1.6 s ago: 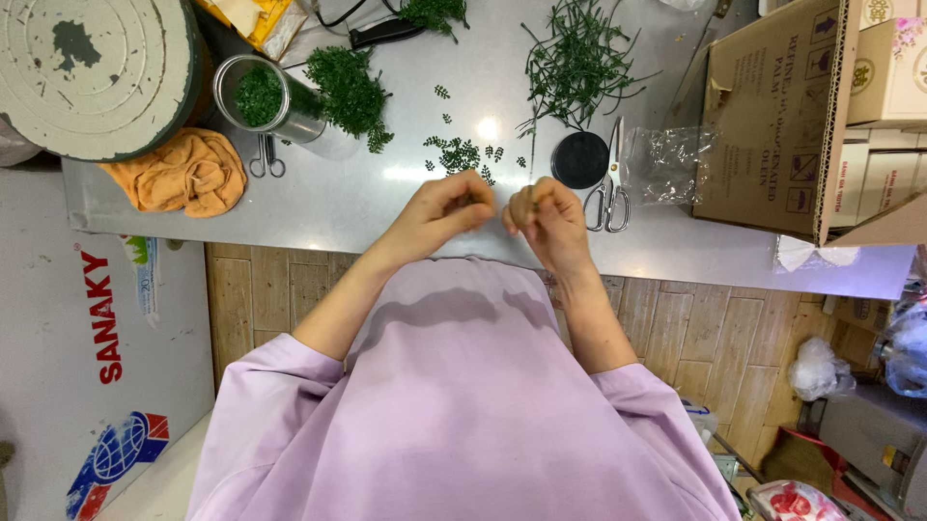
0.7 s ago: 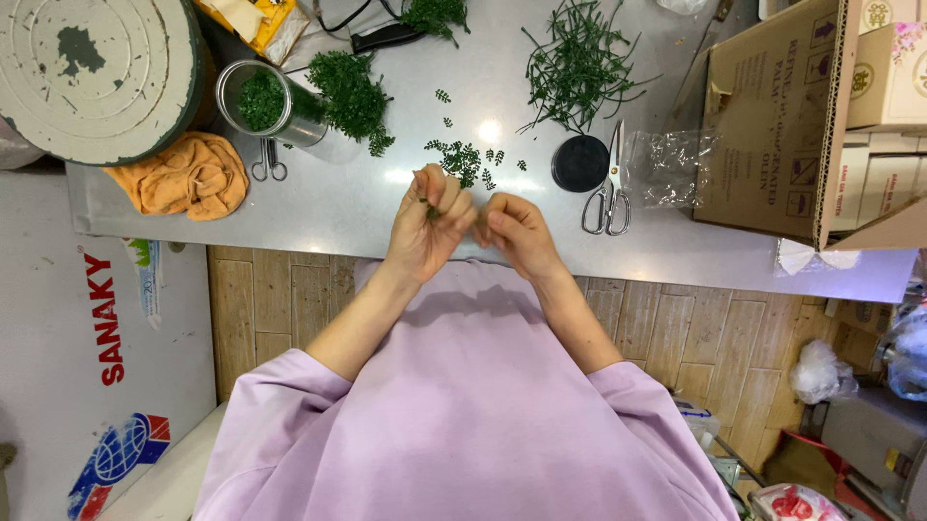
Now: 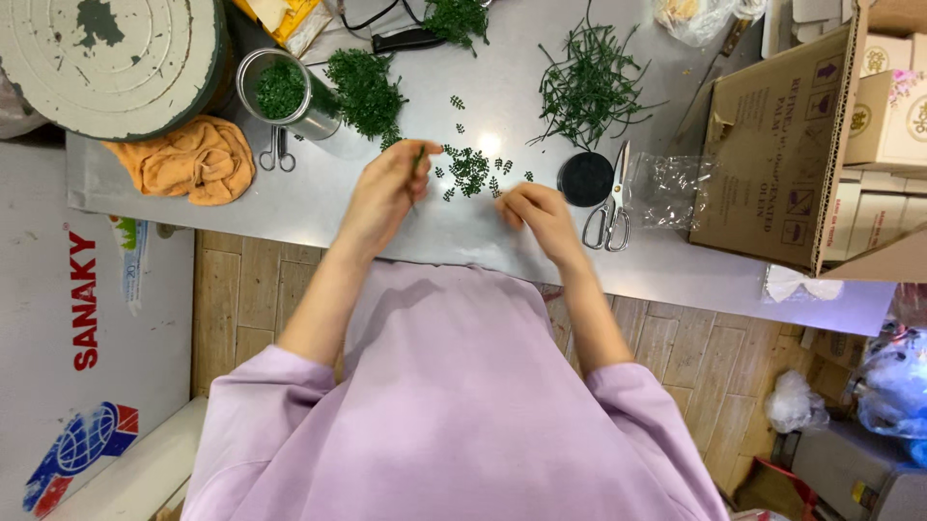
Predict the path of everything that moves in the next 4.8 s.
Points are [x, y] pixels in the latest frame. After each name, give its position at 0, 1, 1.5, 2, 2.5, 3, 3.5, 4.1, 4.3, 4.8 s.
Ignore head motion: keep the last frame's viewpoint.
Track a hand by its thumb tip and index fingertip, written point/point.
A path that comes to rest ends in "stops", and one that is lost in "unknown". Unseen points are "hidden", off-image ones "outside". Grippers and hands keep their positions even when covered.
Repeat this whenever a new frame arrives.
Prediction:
green fern sprig: hidden hidden [426, 117] [439, 123] [501, 242] [506, 232] [514, 251] [565, 309] [587, 285] [528, 207]
left hand: [409, 151]/[431, 157] [389, 105]/[378, 81] [377, 109]/[366, 64] [434, 119]/[428, 108] [477, 234]/[481, 243] [486, 227]/[508, 192] [503, 246]/[499, 242] [444, 270]/[453, 295] [458, 223]/[451, 232] [466, 170]/[453, 163]
right hand: [513, 198]/[506, 214] [528, 155]/[548, 134] [423, 118]/[437, 106] [433, 125]/[441, 117] [532, 238]/[527, 268] [526, 221]/[533, 262] [532, 244]/[529, 281] [585, 304]/[555, 305] [610, 266]/[590, 291] [519, 204]/[516, 198]

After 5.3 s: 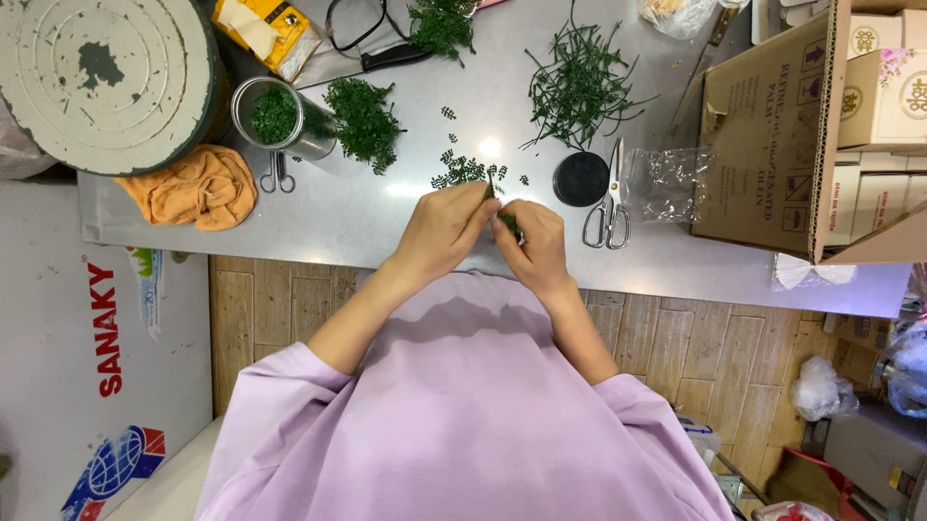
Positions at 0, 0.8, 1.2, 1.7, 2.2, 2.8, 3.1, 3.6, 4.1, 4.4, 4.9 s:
green fern sprig: [504, 217] [530, 244] [548, 261] [533, 222] [501, 208] [534, 229] [502, 234] [573, 229] [518, 183] [500, 198] [506, 252]
left hand: [498, 203]/[483, 208] [464, 268]/[511, 251] [501, 267]/[498, 277] [462, 181]/[466, 165] [502, 211]/[485, 206] [500, 238]/[513, 223] [501, 225]/[503, 212] [481, 206]/[480, 216] [469, 171]/[460, 170] [510, 232]/[497, 204] [489, 261]/[474, 268]
right hand: [496, 220]/[508, 227] [557, 242]/[543, 258] [570, 246]/[562, 277] [543, 227]/[522, 231] [503, 219]/[507, 201] [558, 244]/[533, 255] [516, 229]/[508, 221] [600, 221]/[576, 255] [528, 190]/[501, 180] [501, 211]/[498, 219] [558, 268]/[548, 276]

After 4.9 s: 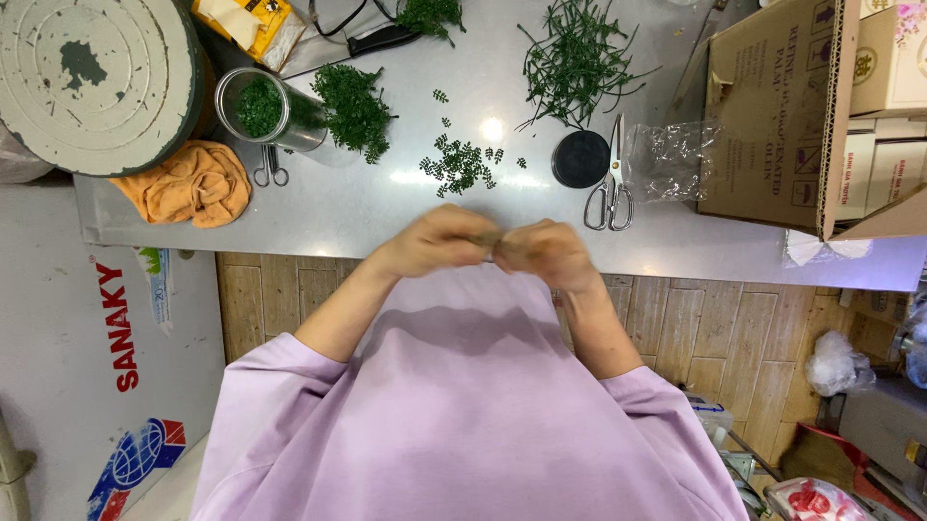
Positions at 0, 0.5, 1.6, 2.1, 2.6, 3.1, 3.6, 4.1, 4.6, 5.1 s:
green fern sprig: [494, 243] [497, 243] [509, 175] [496, 204] [474, 240] [510, 193] [432, 207] [461, 174] hidden hidden
left hand: [475, 253]/[462, 261] [503, 233]/[509, 216] [490, 198]/[484, 172] [495, 216]/[489, 215] [484, 257]/[476, 261] [465, 185]/[458, 176] [407, 195]/[423, 233] [440, 174]/[456, 188] [456, 185]/[451, 189] [470, 187]/[462, 192]
right hand: [548, 257]/[540, 266] [531, 236]/[494, 238] [517, 185]/[494, 188] [492, 226]/[502, 233] [497, 263]/[506, 264] [524, 204]/[516, 224] [500, 245]/[497, 256] [486, 179]/[483, 167] [745, 440]/[672, 411] outside

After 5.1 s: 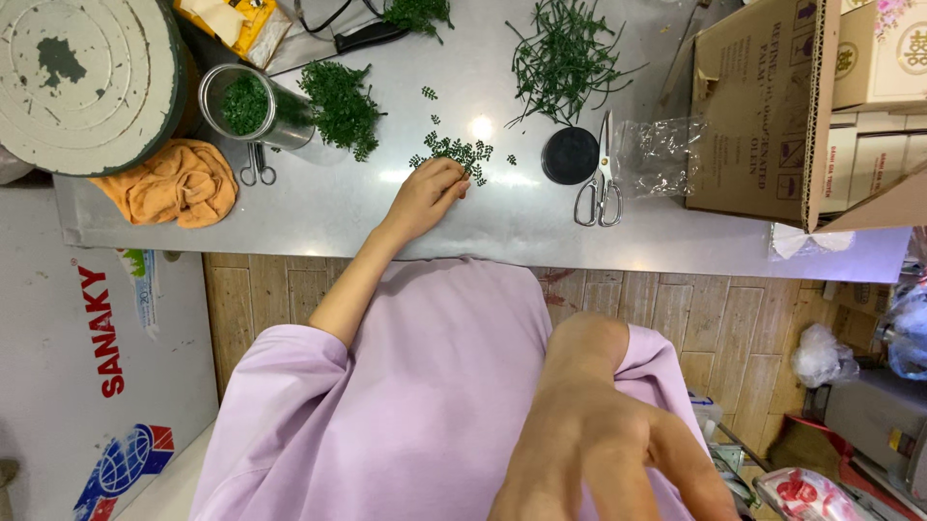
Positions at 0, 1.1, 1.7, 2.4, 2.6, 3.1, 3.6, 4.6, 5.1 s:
green fern sprig: hidden [363, 113] [463, 189] [494, 230] [508, 245] [563, 221] [521, 214] [578, 244] [522, 226]
left hand: [466, 186]/[458, 191] [371, 125]/[361, 118] [455, 168]/[451, 161] [486, 234]/[470, 223] [490, 256]/[477, 255] [469, 192]/[469, 200] [469, 167]/[471, 143] [475, 240]/[472, 235] [458, 166]/[456, 162]
right hand: outside [548, 153]/[572, 126] [451, 202]/[451, 186] [489, 236]/[503, 243] [513, 251]/[515, 261] [577, 219]/[561, 254] [536, 198]/[527, 248] [594, 233]/[580, 267] [534, 214]/[526, 246]

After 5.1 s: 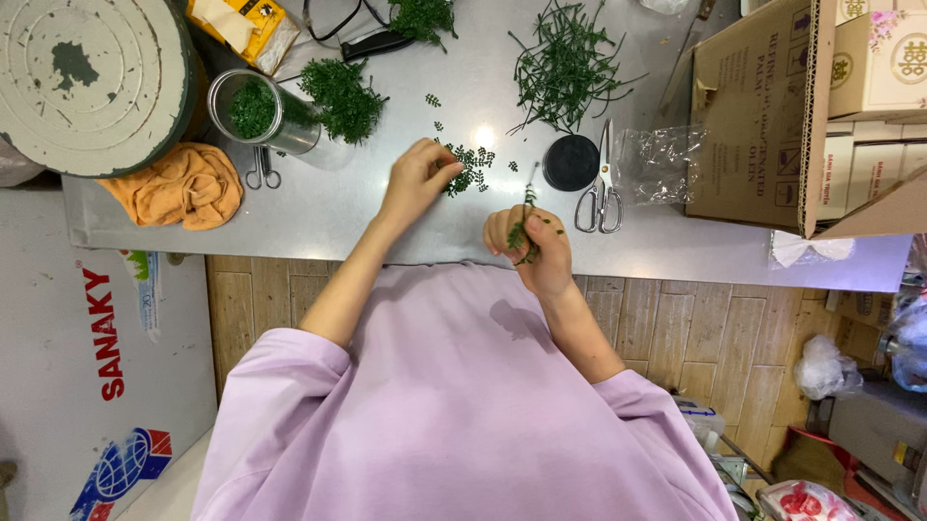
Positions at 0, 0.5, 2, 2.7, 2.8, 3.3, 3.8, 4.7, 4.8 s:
green fern sprig: [523, 229] [540, 260] [504, 266] [495, 250] [493, 267] [536, 269] [527, 223] [508, 206] [507, 207]
left hand: [462, 169]/[460, 165] [518, 261]/[512, 253] [475, 267]/[488, 280] [493, 255]/[505, 241] [486, 264]/[479, 259] [419, 252]/[417, 265] [451, 167]/[447, 163] [478, 206]/[480, 194] [488, 221]/[498, 197]
right hand: [536, 217]/[528, 249] [570, 251]/[561, 277] [548, 272]/[529, 285] [528, 255]/[482, 253] [526, 272]/[478, 270] [594, 270]/[571, 289] [533, 229]/[512, 239] [498, 216]/[497, 212] [498, 215]/[500, 209]

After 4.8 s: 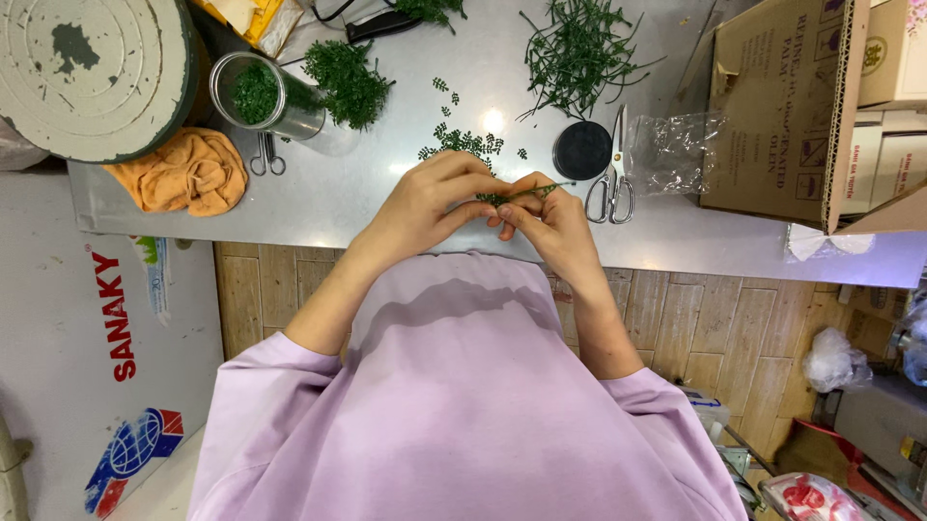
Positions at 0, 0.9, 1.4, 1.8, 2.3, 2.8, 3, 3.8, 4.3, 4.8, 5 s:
green fern sprig: [510, 197] [510, 196] [498, 169] [504, 217] [464, 147] [508, 181] [583, 135] hidden hidden hidden hidden
pile of small green leaflets: [462, 145] [462, 145] [462, 145] [462, 145] [462, 145] [462, 145] [462, 145] [462, 145] [446, 132] stops
left hand: [491, 211]/[501, 187] [460, 161]/[448, 145] [484, 192]/[477, 181] [478, 240]/[472, 242] [458, 178]/[452, 188] [453, 199]/[452, 211] [445, 171]/[450, 175] [413, 223]/[368, 168] [429, 157]/[424, 124] [419, 143]/[415, 131] [363, 107]/[362, 80]
right hand: [501, 205]/[503, 199] [501, 202]/[491, 194] [494, 177]/[483, 196] [496, 231]/[502, 244] [479, 179]/[476, 164] [526, 169]/[527, 203] [595, 137]/[577, 168] [505, 184]/[524, 140] [471, 173]/[480, 122] [457, 184]/[462, 174] [462, 182]/[463, 175]

